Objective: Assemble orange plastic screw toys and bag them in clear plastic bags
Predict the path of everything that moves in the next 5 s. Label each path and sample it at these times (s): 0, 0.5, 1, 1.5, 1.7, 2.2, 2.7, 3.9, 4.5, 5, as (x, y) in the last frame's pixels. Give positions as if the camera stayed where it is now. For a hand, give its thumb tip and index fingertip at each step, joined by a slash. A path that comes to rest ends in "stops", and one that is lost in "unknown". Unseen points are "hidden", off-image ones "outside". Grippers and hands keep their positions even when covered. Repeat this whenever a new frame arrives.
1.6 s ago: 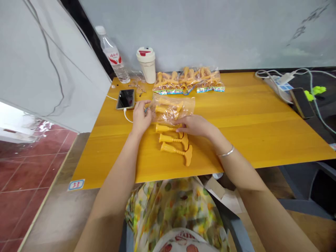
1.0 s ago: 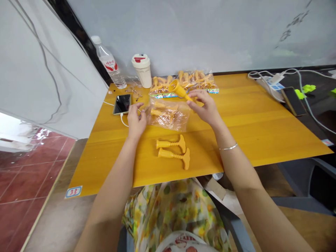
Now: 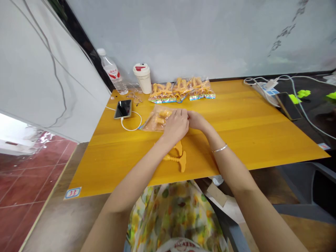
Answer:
clear plastic bag with blue header: (160, 119) (163, 119) (164, 121) (164, 123) (163, 118) (166, 119) stops
orange plastic screw toy: (188, 113) (169, 123) (161, 124) (159, 127) (159, 123) (161, 124) stops
left hand: (185, 118)/(187, 118) (142, 110)/(145, 116) (144, 112)/(147, 116) stops
right hand: (182, 121)/(180, 121) (171, 121)/(170, 120) (165, 126)/(166, 125) (163, 130)/(169, 131) (170, 122)/(170, 121) (174, 120)/(180, 125) (181, 119)/(182, 122) stops

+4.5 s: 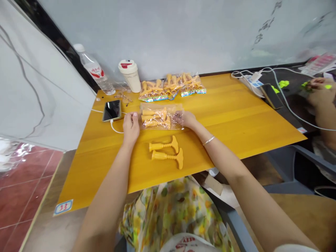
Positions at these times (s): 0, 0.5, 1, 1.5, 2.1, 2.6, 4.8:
orange plastic screw toy: (164, 146) (164, 146) (164, 146) (164, 146) (163, 142) (206, 119) hidden
orange plastic screw toy: (168, 157) (168, 157) (168, 157) (168, 157) (168, 157) (168, 157) (195, 129)
right hand: (173, 117)/(175, 118) (173, 117)/(175, 118) (173, 117)/(175, 118) (189, 112)/(187, 111) (171, 143)/(170, 139) (209, 123)/(210, 119) (193, 128)/(199, 114)

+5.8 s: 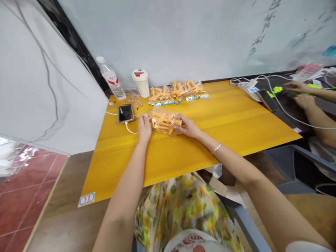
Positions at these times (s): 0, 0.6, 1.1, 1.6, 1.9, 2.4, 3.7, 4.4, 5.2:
clear plastic bag with blue header: (165, 120) (166, 121) (168, 122) (170, 121) (170, 121) (169, 122) (169, 121) (170, 108) (165, 113)
left hand: (144, 114)/(148, 117) (146, 115)/(149, 117) (147, 115)/(149, 116) (147, 115)/(149, 117) (148, 115)/(148, 114) (149, 115)/(151, 116) (148, 115)/(150, 116) (180, 125)/(178, 115) (160, 126)/(158, 128)
right hand: (174, 126)/(173, 119) (172, 122)/(174, 114) (181, 118)/(178, 117) (188, 116)/(185, 116) (187, 117)/(188, 110) (186, 117)/(185, 116) (185, 118)/(185, 116) (177, 116)/(174, 117) (169, 139)/(163, 128)

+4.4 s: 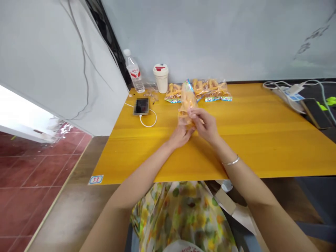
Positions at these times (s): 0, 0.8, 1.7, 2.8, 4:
clear plastic bag with blue header: (187, 106) (181, 112) (181, 113) (183, 113) (181, 115)
left hand: (194, 127)/(194, 115) (173, 124)/(171, 125) (182, 124)/(182, 118) (174, 118)/(173, 123) (168, 107)/(173, 113)
right hand: (193, 116)/(189, 117) (180, 140)/(175, 126) (195, 116)/(194, 119) (196, 114)/(197, 120) (195, 114)/(190, 113)

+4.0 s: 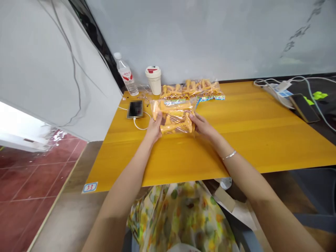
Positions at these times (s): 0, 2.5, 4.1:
clear plastic bag with blue header: (175, 116) (170, 141) (239, 98)
left hand: (162, 109)/(167, 115) (154, 107)/(156, 115) (171, 116)/(169, 126)

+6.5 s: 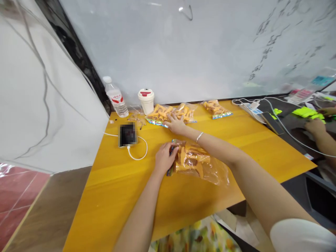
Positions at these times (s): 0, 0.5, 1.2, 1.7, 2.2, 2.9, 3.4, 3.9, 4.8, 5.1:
clear plastic bag with blue header: (195, 161) (195, 159) (196, 160) (189, 155) (180, 151) (176, 157) (152, 142) (161, 133) (176, 118) (176, 118)
bunch of orange plastic screw toys: (191, 159) (192, 158) (191, 159) (181, 154) (174, 150) (174, 157) (185, 149) (184, 150) (185, 147) (183, 156)
clear bag of orange toys: (160, 115) (166, 115) stops
left hand: (177, 147)/(177, 147) (176, 146)/(172, 141) (172, 151)/(171, 146) (165, 147)/(167, 149) (158, 143)/(158, 143) (161, 143)/(159, 142) (121, 142)/(116, 139) unknown
right hand: (169, 125)/(164, 122) (207, 126)/(202, 121) (219, 159)/(211, 151) (190, 159)/(190, 147) (181, 160)/(176, 146) (182, 167)/(176, 155) (191, 158)/(188, 148) (187, 152)/(185, 146) (191, 138)/(188, 136) (190, 143)/(185, 142)

